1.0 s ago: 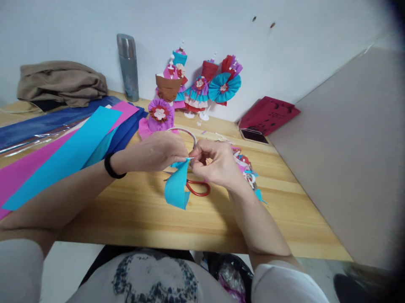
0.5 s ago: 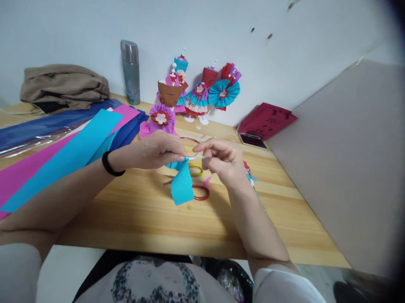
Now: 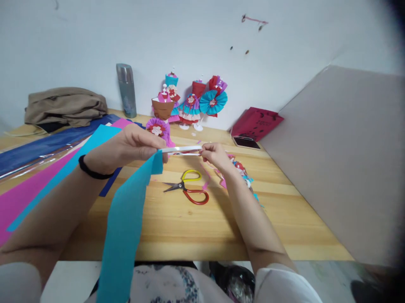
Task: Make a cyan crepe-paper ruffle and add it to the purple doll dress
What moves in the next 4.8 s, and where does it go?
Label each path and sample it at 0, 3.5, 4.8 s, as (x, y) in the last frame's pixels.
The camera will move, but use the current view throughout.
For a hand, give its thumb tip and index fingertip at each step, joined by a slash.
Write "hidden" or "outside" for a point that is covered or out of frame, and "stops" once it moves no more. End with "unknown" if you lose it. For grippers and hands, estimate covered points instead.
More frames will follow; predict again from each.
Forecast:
cyan crepe-paper strip: (128, 215) (124, 171) (129, 174)
thin white tape roll: (182, 151) (150, 108) (157, 117)
red and yellow scissors: (188, 186) (178, 218) (173, 209)
left hand: (169, 154)/(162, 167) (137, 123)/(137, 125) (143, 132)/(144, 125)
right hand: (203, 155)/(201, 157) (146, 203)/(139, 209) (185, 189)/(179, 186)

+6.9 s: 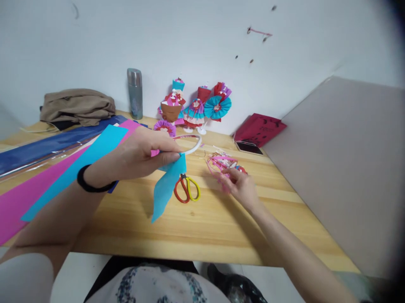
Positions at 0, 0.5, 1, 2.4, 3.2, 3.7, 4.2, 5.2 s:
cyan crepe-paper strip: (168, 183) (178, 183) (197, 175) (187, 173) (189, 173) (190, 176) (184, 178) (190, 174)
thin white tape roll: (185, 144) (174, 133) (172, 137) (182, 158) (183, 157) (184, 159) stops
left hand: (179, 155)/(174, 163) (176, 148)/(172, 159) (172, 151)/(168, 163) (178, 164)/(168, 173) (181, 164)/(169, 174) (182, 167)/(173, 177) unknown
right hand: (221, 174)/(221, 180) (189, 167)/(182, 167) (193, 165)/(188, 160) (188, 172)/(191, 177) (190, 168)/(196, 171) (188, 171)/(191, 172) (189, 172)/(191, 173) (183, 175)/(180, 152)

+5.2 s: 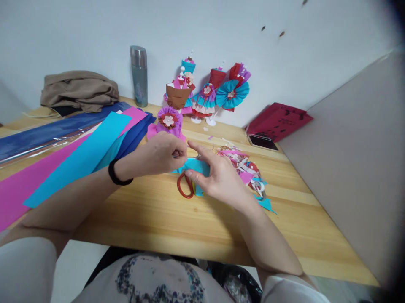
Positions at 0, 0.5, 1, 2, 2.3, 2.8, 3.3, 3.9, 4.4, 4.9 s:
cyan crepe-paper strip: (195, 169) (197, 174) (198, 172) (201, 163) (201, 165) (199, 165) (201, 163) (202, 155) (198, 146) (196, 146)
thin white tape roll: (189, 154) (191, 157) (192, 154) (193, 147) (193, 147) (195, 145) (196, 143) (203, 141) (202, 131) (205, 130)
left hand: (183, 155)/(171, 163) (185, 160)/(181, 168) unknown
right hand: (187, 170)/(185, 144) (189, 172)/(194, 135) (190, 173)/(196, 139) (199, 158)/(199, 163) (196, 161)/(195, 164) (198, 160)/(196, 163) (201, 156)/(208, 162) (206, 150)/(210, 151) (210, 145)/(213, 148) (208, 147)/(212, 149)

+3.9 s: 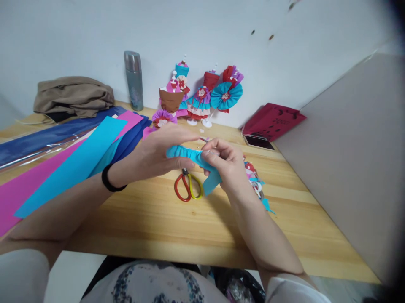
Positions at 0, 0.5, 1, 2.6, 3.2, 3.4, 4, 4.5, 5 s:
cyan crepe-paper strip: (196, 158) (193, 149) (190, 149) (185, 168) (183, 173) (183, 170) (182, 173) (183, 172) (186, 173)
thin white tape roll: (197, 144) (195, 134) (199, 134) (189, 148) (186, 155) (182, 153) stops
left hand: (194, 157)/(195, 149) (209, 165)/(199, 171) (204, 159)/(194, 164) unknown
right hand: (201, 153)/(204, 154) (204, 149)/(208, 151) (202, 150)/(206, 152) (190, 161)/(191, 160) (185, 171)/(182, 158) (186, 170)/(184, 154) (188, 168)/(186, 172) (188, 164)/(190, 167) (182, 165)/(193, 166)

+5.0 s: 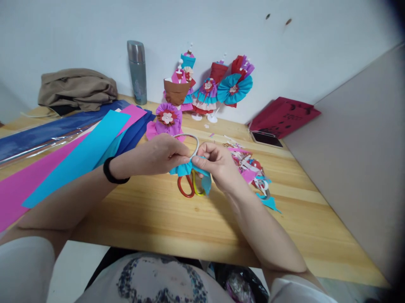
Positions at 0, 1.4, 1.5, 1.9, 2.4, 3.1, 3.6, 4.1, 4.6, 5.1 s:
cyan crepe-paper strip: (190, 168) (191, 169) (191, 171) (191, 170) (192, 175) (191, 166) (182, 162) (188, 157) (193, 165) (193, 165)
thin white tape roll: (185, 146) (189, 148) (190, 150) (193, 154) (193, 160) (190, 156) (188, 146) (186, 136) (185, 140) (186, 141)
left hand: (187, 158)/(170, 163) (184, 161)/(173, 168) (185, 161)/(175, 169) (190, 163)/(177, 170) unknown
right hand: (187, 160)/(198, 161) (194, 162)/(195, 154) (193, 164)/(195, 161) (193, 164)/(199, 162) (193, 169)/(198, 166) (202, 154)/(198, 153) (195, 161)/(187, 165) (219, 142)/(205, 144) (193, 163)/(201, 162) (198, 159)/(200, 164)

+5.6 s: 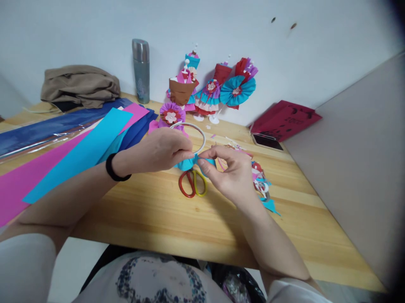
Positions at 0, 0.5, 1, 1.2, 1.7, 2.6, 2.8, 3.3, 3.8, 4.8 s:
cyan crepe-paper strip: (192, 163) (192, 165) (189, 169) (191, 173) (187, 172) (187, 168) (187, 168) (191, 167) (189, 168) (188, 166)
thin white tape roll: (189, 139) (191, 142) (191, 146) (191, 151) (191, 153) (191, 150) (190, 151) (190, 149) stops
left hand: (191, 152)/(176, 159) (192, 156)/(175, 162) (194, 163)/(180, 169) (194, 165)/(177, 171) (193, 163)/(173, 166) (188, 157)/(174, 162) (185, 157)/(173, 162) (188, 156)/(172, 159) (182, 157)/(170, 160) (189, 154)/(172, 157)
right hand: (200, 160)/(197, 164) (203, 157)/(206, 162) (200, 162)/(197, 159) (198, 164)/(200, 168) (193, 164)/(195, 167) (192, 165)/(189, 138) (187, 173)/(190, 137) (198, 153)/(205, 156) (195, 171)/(197, 166) (195, 162)/(191, 166)

